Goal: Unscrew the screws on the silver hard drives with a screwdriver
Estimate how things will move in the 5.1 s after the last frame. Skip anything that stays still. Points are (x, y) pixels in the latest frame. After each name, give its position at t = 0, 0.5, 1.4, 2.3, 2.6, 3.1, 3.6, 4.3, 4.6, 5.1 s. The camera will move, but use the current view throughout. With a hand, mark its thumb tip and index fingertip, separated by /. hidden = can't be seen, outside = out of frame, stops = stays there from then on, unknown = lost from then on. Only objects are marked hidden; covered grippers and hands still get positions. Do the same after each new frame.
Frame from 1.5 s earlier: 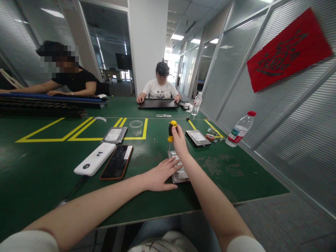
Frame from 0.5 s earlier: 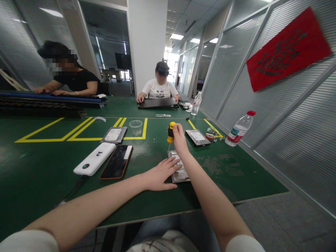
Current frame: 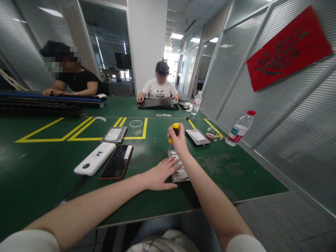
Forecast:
right hand: (170, 127)/(172, 127) (174, 126)/(174, 124) (178, 124)/(170, 126) (171, 126)/(174, 125) (177, 125)/(172, 124) (171, 127)/(171, 125) (169, 128)/(173, 126) (170, 127)/(171, 125) (175, 126)/(173, 123) (178, 125)/(174, 122)

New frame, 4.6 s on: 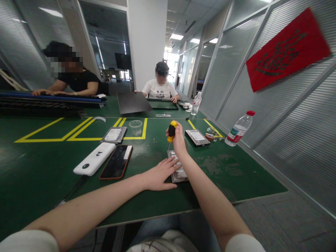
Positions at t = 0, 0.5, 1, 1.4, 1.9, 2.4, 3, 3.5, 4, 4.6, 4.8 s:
yellow and black screwdriver: (171, 135) (172, 134) (195, 134) (195, 135) (195, 135) (192, 134) (192, 134) (193, 134) (192, 134) (191, 134) (197, 133)
right hand: (175, 126)/(173, 123) (178, 125)/(174, 122) (199, 122)/(196, 123) (199, 123)/(196, 125) (199, 124)/(196, 125) (201, 125)/(194, 125) (202, 125)/(195, 125) (201, 125)/(196, 122) (199, 125)/(193, 123) (194, 125)/(191, 126) (204, 124)/(201, 125)

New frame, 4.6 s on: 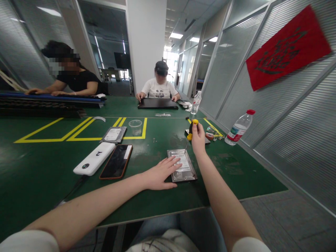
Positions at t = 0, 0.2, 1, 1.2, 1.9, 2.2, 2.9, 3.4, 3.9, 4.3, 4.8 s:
yellow and black screwdriver: (191, 133) (197, 132) (174, 136) (174, 137) (170, 134) stops
right hand: (194, 124)/(191, 125) (204, 123)/(201, 124) (174, 128)/(176, 128) (174, 128)/(175, 128) (175, 121)/(169, 121) (173, 119)/(169, 123) (176, 119)/(172, 118) (180, 120)/(172, 117) (176, 120)/(171, 119) (171, 122)/(171, 122) (169, 123)/(169, 121)

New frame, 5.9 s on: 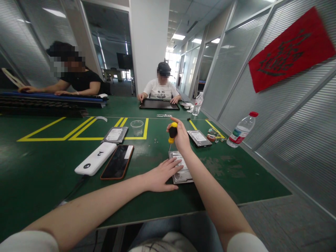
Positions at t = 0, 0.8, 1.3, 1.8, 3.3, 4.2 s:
right hand: (180, 121)/(171, 120) (171, 124)/(172, 125) (169, 126)/(173, 125) (170, 126)/(172, 123) (181, 122)/(171, 125) (173, 124)/(169, 125)

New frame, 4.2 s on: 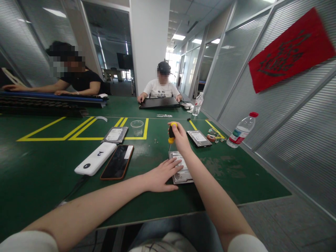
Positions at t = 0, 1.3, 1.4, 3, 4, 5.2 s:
right hand: (173, 124)/(169, 125) (181, 123)/(176, 125) (181, 123)/(176, 125) (179, 122)/(174, 129) (165, 124)/(173, 126) (169, 128)/(172, 125)

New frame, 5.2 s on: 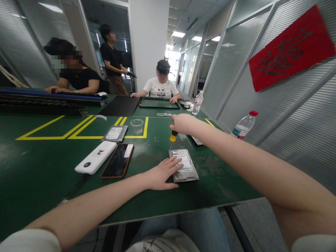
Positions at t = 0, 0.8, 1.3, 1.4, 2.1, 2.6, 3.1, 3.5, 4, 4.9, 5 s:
right hand: (170, 126)/(172, 124) (167, 127)/(173, 126) (170, 124)/(178, 127) (172, 126)/(176, 125) (167, 126)/(165, 125) (168, 120)/(174, 123) (166, 123)/(166, 126) (169, 122)/(174, 123) (168, 121)/(166, 122) (168, 119)/(170, 122) (167, 119)/(172, 124)

